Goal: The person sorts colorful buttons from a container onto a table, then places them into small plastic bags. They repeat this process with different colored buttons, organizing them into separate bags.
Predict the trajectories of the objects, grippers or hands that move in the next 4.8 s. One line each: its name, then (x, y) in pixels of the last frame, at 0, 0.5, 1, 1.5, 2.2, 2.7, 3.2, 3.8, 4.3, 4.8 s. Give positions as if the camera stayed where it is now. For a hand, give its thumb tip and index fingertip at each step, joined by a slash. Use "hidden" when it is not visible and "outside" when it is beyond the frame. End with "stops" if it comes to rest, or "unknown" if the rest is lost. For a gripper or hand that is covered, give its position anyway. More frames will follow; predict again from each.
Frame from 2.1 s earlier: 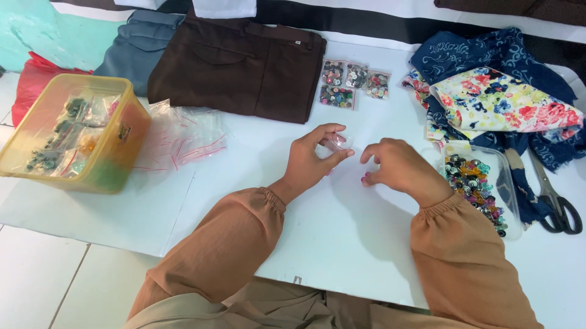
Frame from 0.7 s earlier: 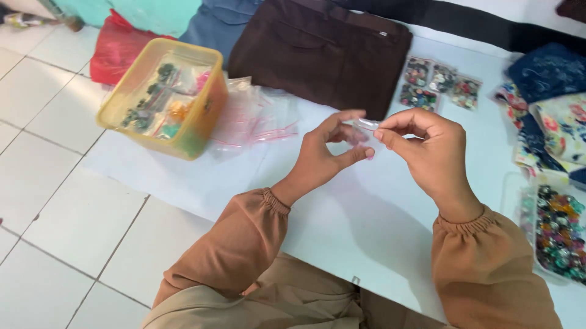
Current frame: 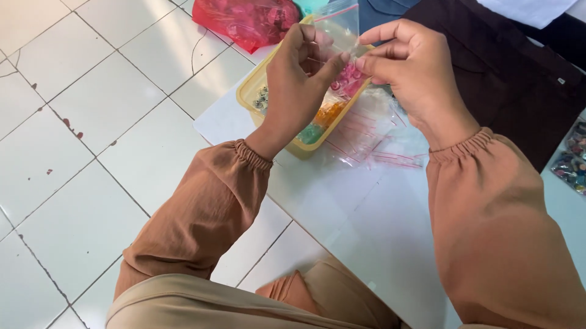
small zip bag of pink buttons: (342, 50) (348, 72) (343, 83) (370, 86) stops
left hand: (347, 55)/(325, 49) (334, 83)/(344, 76) (326, 89)/(333, 92) (391, 49)/(405, 45) outside outside outside outside outside outside
right hand: (356, 62)/(361, 43) (363, 46)/(348, 51) (362, 73)/(359, 78) (514, 176)/(505, 164) outside outside outside outside outside outside

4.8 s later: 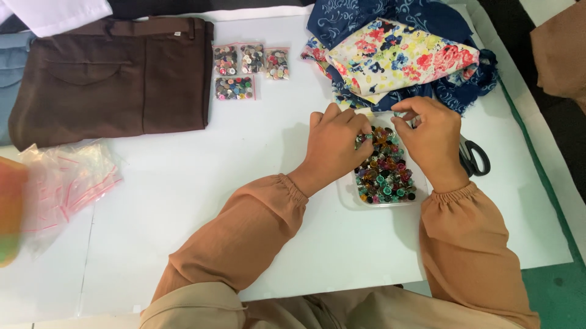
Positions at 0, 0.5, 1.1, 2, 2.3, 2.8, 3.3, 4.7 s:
teal button: hidden (273, 157) (265, 164) stops
teal button: (398, 113) (303, 155) (273, 167) stops
teal button: hidden hidden hidden hidden hidden hidden (290, 166) (268, 164)
left hand: (368, 140)/(364, 135) (271, 164)/(272, 157) (261, 171)/(259, 160) (353, 143)/(354, 139) (357, 146)/(354, 137) (347, 147)/(344, 143) (253, 174)/(248, 169) (330, 156)/(333, 149)
right hand: (395, 119)/(395, 111) (304, 158)/(304, 151) (275, 170)/(274, 164) (360, 159)/(361, 155) (367, 156)/(369, 149) (373, 136)/(378, 131) (293, 169)/(290, 165) (360, 148)/(356, 144)

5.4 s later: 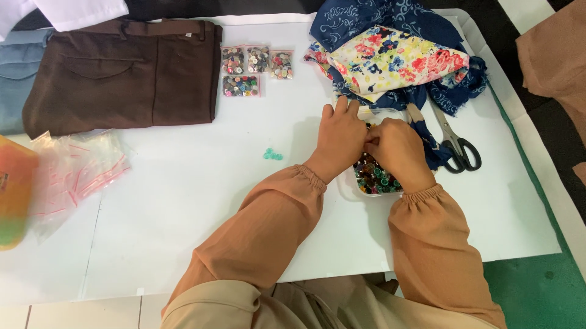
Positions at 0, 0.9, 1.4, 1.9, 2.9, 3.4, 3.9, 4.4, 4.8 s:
teal button: hidden hidden hidden (293, 128) (277, 142) (269, 149) stops
teal button: hidden hidden hidden hidden hidden hidden hidden (348, 114) (259, 145)
teal button: hidden hidden hidden hidden hidden hidden hidden (387, 122) (281, 165)
left hand: (355, 135)/(354, 135) (348, 129)/(352, 132) (353, 128)/(354, 132) (290, 133)/(290, 128) (279, 154)/(282, 147) (347, 133)/(344, 131) (349, 129)/(349, 129) (345, 117)/(344, 114) (257, 144)/(256, 144)
right hand: (368, 144)/(365, 141) (374, 138)/(373, 136) (373, 137)/(372, 134) (367, 129)/(366, 128) (343, 117)/(341, 116) (394, 139)/(394, 138) (388, 139)/(390, 139) (388, 127)/(394, 124) (284, 168)/(283, 164)

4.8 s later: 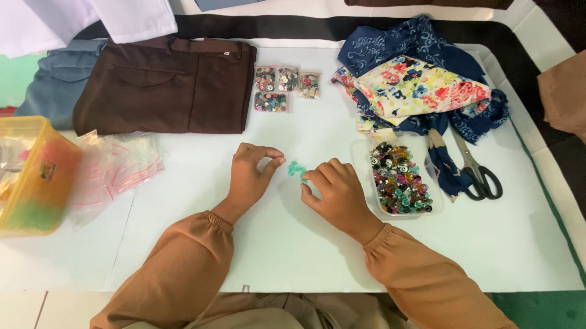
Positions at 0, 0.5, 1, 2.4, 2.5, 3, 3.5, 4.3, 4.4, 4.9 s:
teal button: (283, 159) (292, 181) (291, 185) (291, 185) (291, 185) hidden hidden hidden hidden hidden
left hand: (282, 158)/(281, 158) (291, 186)/(290, 180) (283, 182)/(286, 174) (281, 177)/(283, 173) (281, 178)/(283, 173) (282, 179)/(285, 170) (279, 180)/(285, 172) (247, 169)/(248, 157) (214, 168)/(213, 157) (151, 178)/(139, 154)
right hand: (306, 183)/(306, 179) (303, 186)/(307, 182) (310, 179)/(307, 177) (303, 167)/(295, 165) (304, 168)/(294, 161) (307, 171)/(296, 168) (312, 171)/(294, 166) (289, 178)/(266, 168) (260, 193)/(236, 189) (159, 163)/(142, 155)

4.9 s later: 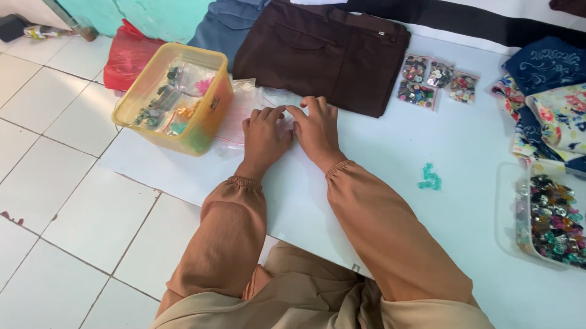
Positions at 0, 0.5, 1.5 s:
empty small clear zip bag: (286, 123) (286, 124) (432, 128)
left hand: (287, 134)/(285, 109) (280, 126)/(284, 119) (421, 130)/(415, 129)
right hand: (298, 123)/(291, 111) (297, 119)/(296, 119) (431, 125)/(431, 123)

